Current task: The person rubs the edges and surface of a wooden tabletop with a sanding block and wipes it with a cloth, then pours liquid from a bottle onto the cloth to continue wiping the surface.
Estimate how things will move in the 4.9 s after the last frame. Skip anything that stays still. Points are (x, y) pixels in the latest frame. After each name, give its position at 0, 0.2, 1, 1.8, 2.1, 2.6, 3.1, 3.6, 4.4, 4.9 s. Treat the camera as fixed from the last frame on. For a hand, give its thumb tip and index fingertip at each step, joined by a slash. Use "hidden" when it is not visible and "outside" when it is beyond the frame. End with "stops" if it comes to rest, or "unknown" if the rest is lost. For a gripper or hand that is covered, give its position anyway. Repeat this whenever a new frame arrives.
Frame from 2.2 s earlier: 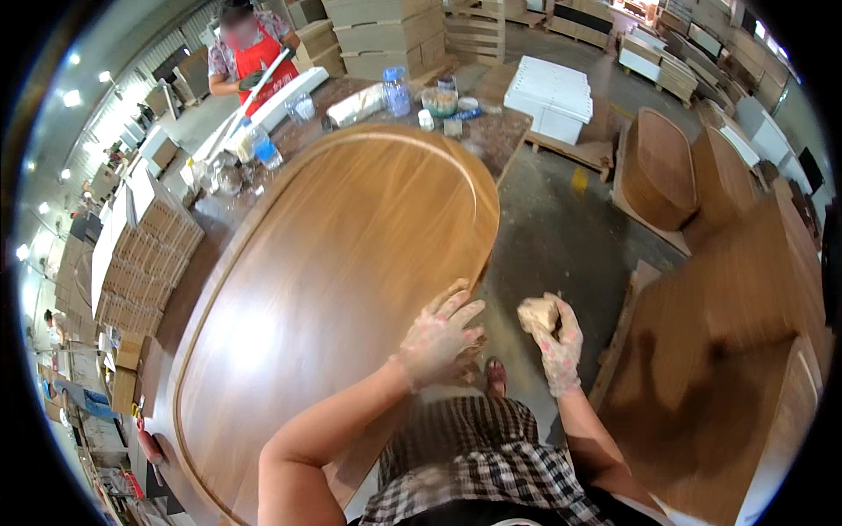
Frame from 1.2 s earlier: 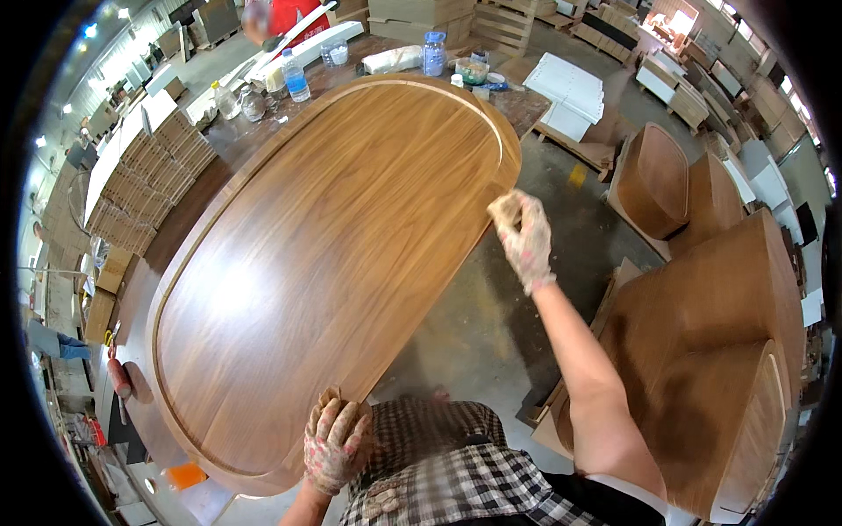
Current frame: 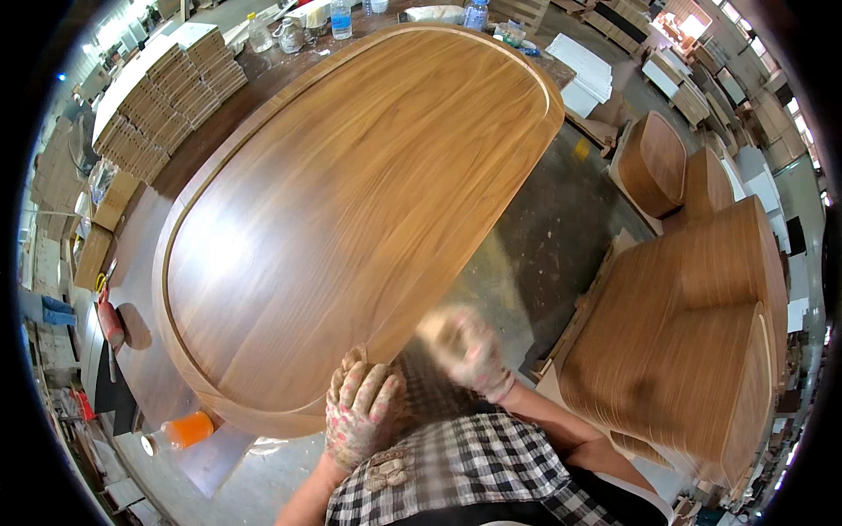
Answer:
tan sanding block: (439, 329) (468, 271) (397, 387) (426, 339) (410, 365) (398, 380) (388, 394) (362, 409) (357, 368) (431, 277)
crumpled beige cloth: (372, 388) (363, 408) (345, 416) (378, 431) (362, 447) (348, 453) (322, 444) (307, 444) (297, 421) (304, 416)
left hand: (403, 413)/(395, 377) (394, 432)/(378, 395) (357, 428)/(348, 397) (381, 459)/(378, 436) (364, 472)/(357, 448) (342, 466)/(341, 451) (301, 442)/(296, 426) (286, 440)/(282, 433) (279, 417)/(272, 407) (288, 414)/(279, 403)
right hand: (439, 330)/(444, 305) (456, 290)/(465, 274) (401, 382)/(407, 360) (422, 352)/(430, 331) (403, 385)/(401, 369) (406, 386)/(402, 366) (383, 406)/(386, 388) (352, 421)/(355, 402) (351, 382)/(353, 352) (424, 299)/(420, 282)

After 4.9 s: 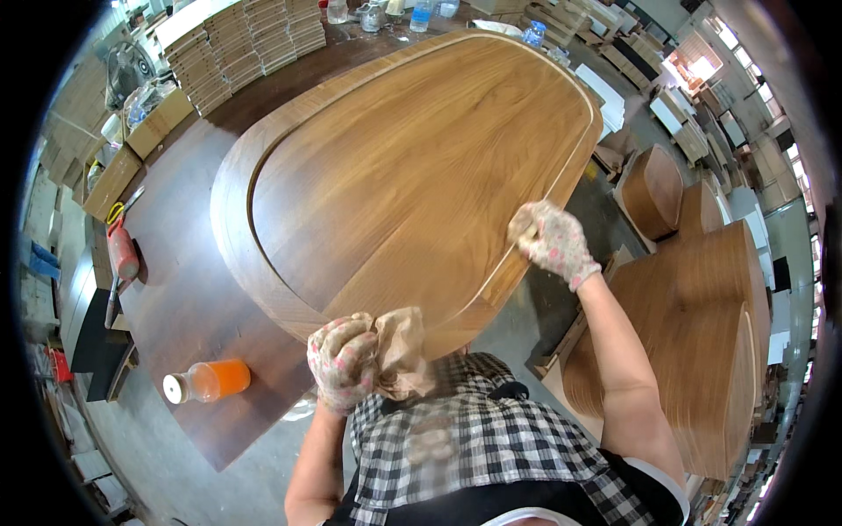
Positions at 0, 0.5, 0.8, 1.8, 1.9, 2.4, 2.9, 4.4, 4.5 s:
tan sanding block: (524, 226) (545, 186) (563, 128) (587, 275) (584, 265) (557, 164) (564, 139) (621, 144) (621, 142)
crumpled beige cloth: (397, 352) (390, 354) (391, 342) (554, 187) (559, 202) (541, 250) (575, 190) (583, 132) (584, 135)
left hand: (372, 354)/(373, 336) (365, 355)/(359, 340) (363, 343)/(365, 322) (555, 176)/(552, 145) (555, 195)/(554, 162) (537, 258)/(535, 213) (579, 192)/(573, 182) (580, 126)/(578, 111) (581, 131)/(580, 115)
right hand: (516, 244)/(512, 231) (542, 196)/(541, 186) (559, 135)/(562, 131) (584, 275)/(584, 265) (582, 266)/(582, 258) (557, 173)/(555, 155) (572, 150)/(564, 144) (622, 146)/(621, 137) (622, 145)/(622, 136)

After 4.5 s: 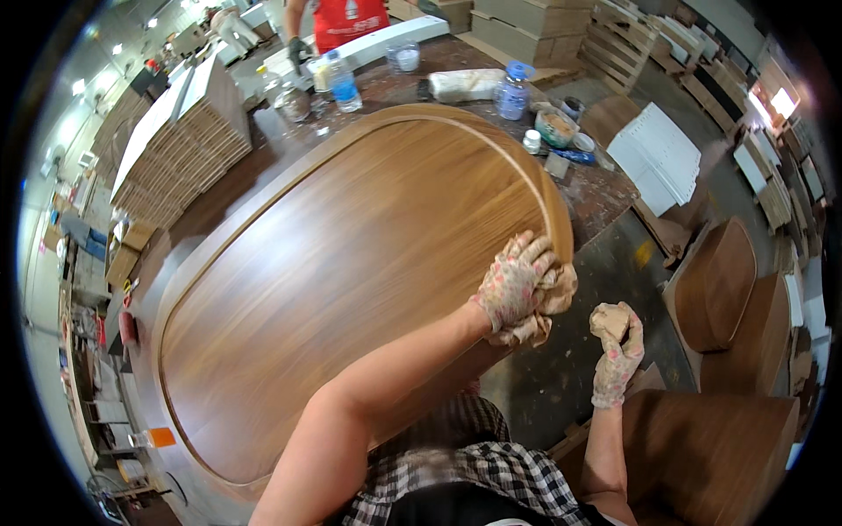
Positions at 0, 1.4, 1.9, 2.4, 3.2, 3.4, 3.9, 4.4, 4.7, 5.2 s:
tan sanding block: (609, 321) (234, 467) (185, 390) (200, 422) (254, 470) (269, 479) (306, 455) (306, 447) (313, 446) (315, 444)
crumpled beige cloth: (545, 297) (202, 453) (205, 467) (209, 464) (197, 456) (230, 489) (266, 493) (304, 487) (256, 470) (215, 464)
left hand: (542, 289)/(551, 256) (201, 442)/(195, 429) (204, 456)/(212, 450) (209, 458)/(216, 451) (190, 441)/(185, 432) (232, 477)/(227, 465) (261, 480)/(258, 459) (308, 471)/(307, 449) (249, 462)/(245, 443) (219, 456)/(209, 447)
right hand: (607, 329)/(621, 303) (238, 476)/(228, 454) (180, 394)/(187, 377) (195, 430)/(203, 408) (252, 475)/(253, 460) (260, 485)/(275, 467) (299, 458)/(317, 445) (302, 453)/(312, 434) (310, 451)/(317, 433) (309, 448)/(319, 430)

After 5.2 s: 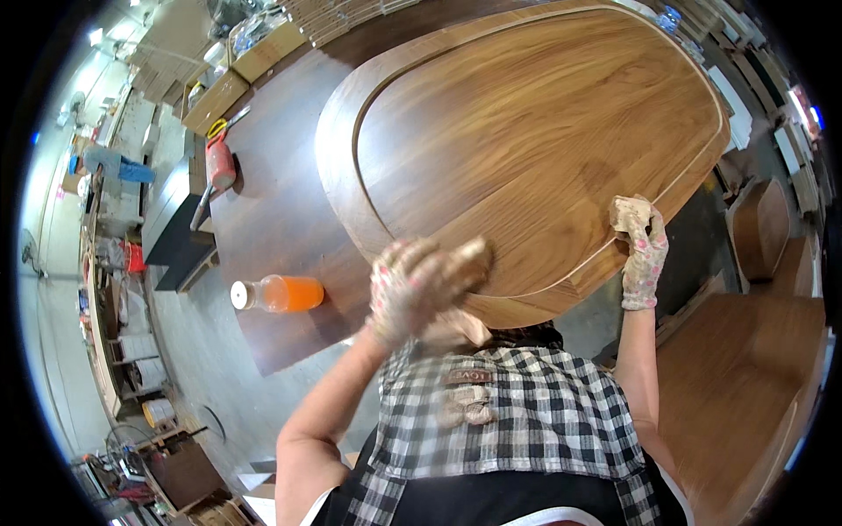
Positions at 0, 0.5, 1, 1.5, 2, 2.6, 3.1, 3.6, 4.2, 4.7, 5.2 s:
oval wooden tabletop: (520, 151) (520, 151) (520, 151) (520, 151) (520, 151) (520, 151) (520, 151) (520, 151) (520, 151) (535, 135) (550, 139)
tan sanding block: (630, 214) (631, 213) (622, 211) (616, 209) (614, 210) (616, 211) (613, 210) (614, 216) (621, 217) (629, 216) (631, 250)
crumpled beige cloth: (454, 292) (368, 277) (486, 314) (506, 313) (499, 317) (528, 307) (509, 318) (521, 309) (376, 221) (397, 147) (396, 170)
left hand: (459, 279)/(461, 254) (343, 240)/(354, 224) (481, 336)/(508, 313) (500, 343)/(520, 308) (498, 344)/(517, 319) (559, 239)/(561, 205) (508, 304)/(527, 279) (522, 318)/(536, 287) (356, 168)/(339, 149) (376, 105)/(364, 110) (378, 126)/(368, 130)
right hand: (631, 216)/(635, 198) (634, 213)/(637, 198) (623, 212)/(632, 194) (610, 211)/(628, 196) (604, 212)/(626, 198) (611, 216)/(626, 198) (607, 216)/(625, 199) (609, 221)/(628, 200) (617, 219)/(634, 202) (622, 219)/(642, 205) (625, 254)/(644, 238)

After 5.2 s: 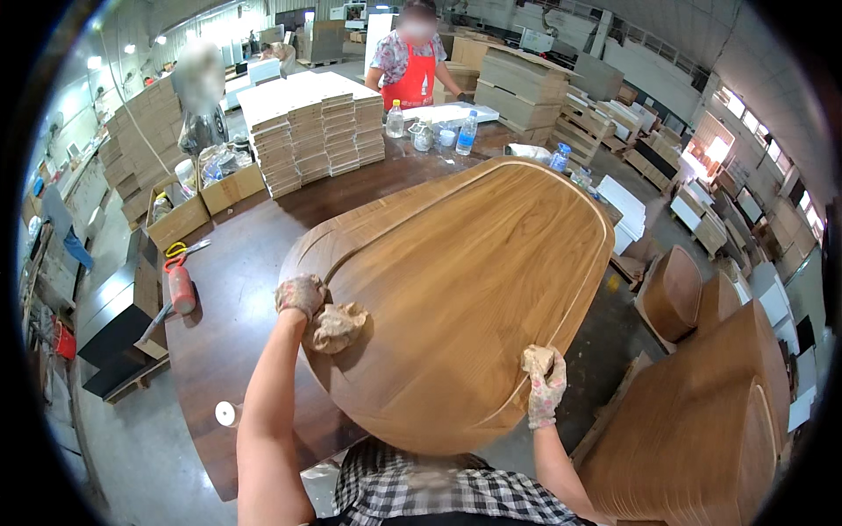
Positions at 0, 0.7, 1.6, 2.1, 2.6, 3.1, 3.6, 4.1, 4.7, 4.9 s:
oval wooden tabletop: (460, 292) (459, 329) (474, 345) (509, 318) (510, 277) (490, 262) (489, 275) stops
tan sanding block: (537, 360) (560, 377) (583, 372) (635, 324) (628, 314) (616, 279) (616, 252) (561, 196) (550, 195) (553, 190)
crumpled beige cloth: (337, 326) (342, 443) (407, 524) (540, 488) (541, 407) (512, 408) (570, 406) (555, 292) stops
left hand: (323, 287)/(313, 289) (317, 408)/(299, 410) (380, 495)/(366, 479) (541, 456)/(539, 454) (524, 365)/(538, 375) (515, 395)/(514, 396) (550, 373)/(552, 381) (536, 265)/(533, 268) stops
right hand: (532, 364)/(546, 348) (561, 380)/(564, 365) (582, 378)/(581, 360) (640, 327)/(637, 313) (628, 318)/(630, 304) (615, 284)/(618, 271) (622, 256)/(611, 247) (561, 200)/(556, 188) (556, 201)/(546, 194) (559, 197)/(547, 189)

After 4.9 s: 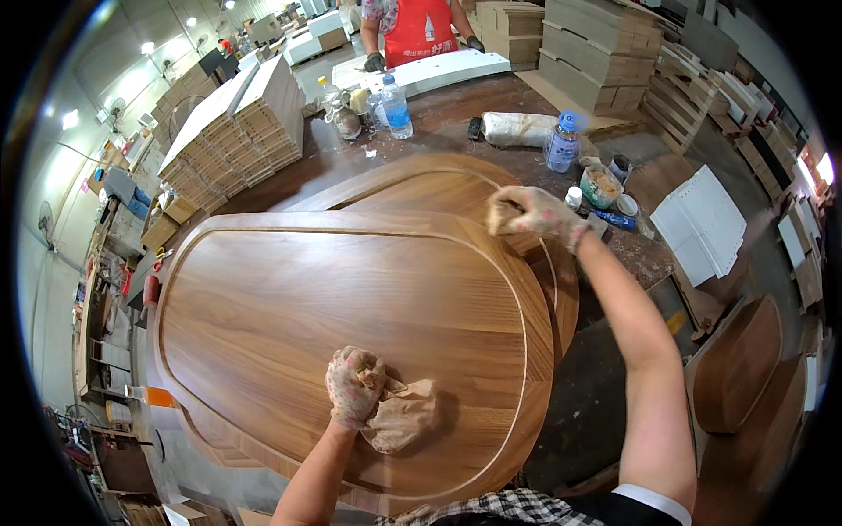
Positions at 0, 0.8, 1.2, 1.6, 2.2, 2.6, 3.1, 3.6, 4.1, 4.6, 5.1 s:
tan sanding block: (501, 216) (484, 208) (574, 355) (516, 230) (566, 338) (522, 476) (469, 503) (445, 504) (553, 347) (545, 244) (614, 354)
crumpled beige cloth: (399, 413) (397, 409) (398, 405) (393, 398) (391, 389) (405, 380) (421, 372) (423, 373) (385, 404) (392, 348) (520, 295)
left hand: (380, 361)/(374, 364) (381, 359)/(374, 360) (377, 355)/(369, 358) (377, 347)/(369, 350) (376, 338)/(366, 340) (385, 333)/(374, 330) (398, 327)/(390, 320) (401, 325)/(391, 320) (367, 352)/(360, 356) (353, 288)/(351, 293) (523, 299)/(525, 274)
right hand: (510, 231)/(491, 211) (495, 218)/(476, 200) (582, 361)/(560, 330) (516, 241)/(509, 221) (558, 356)/(565, 327) (510, 486)/(525, 467) (451, 505)/(462, 500) (436, 505)/(450, 493) (550, 356)/(560, 327) (539, 255)/(548, 222) (613, 358)/(618, 340)

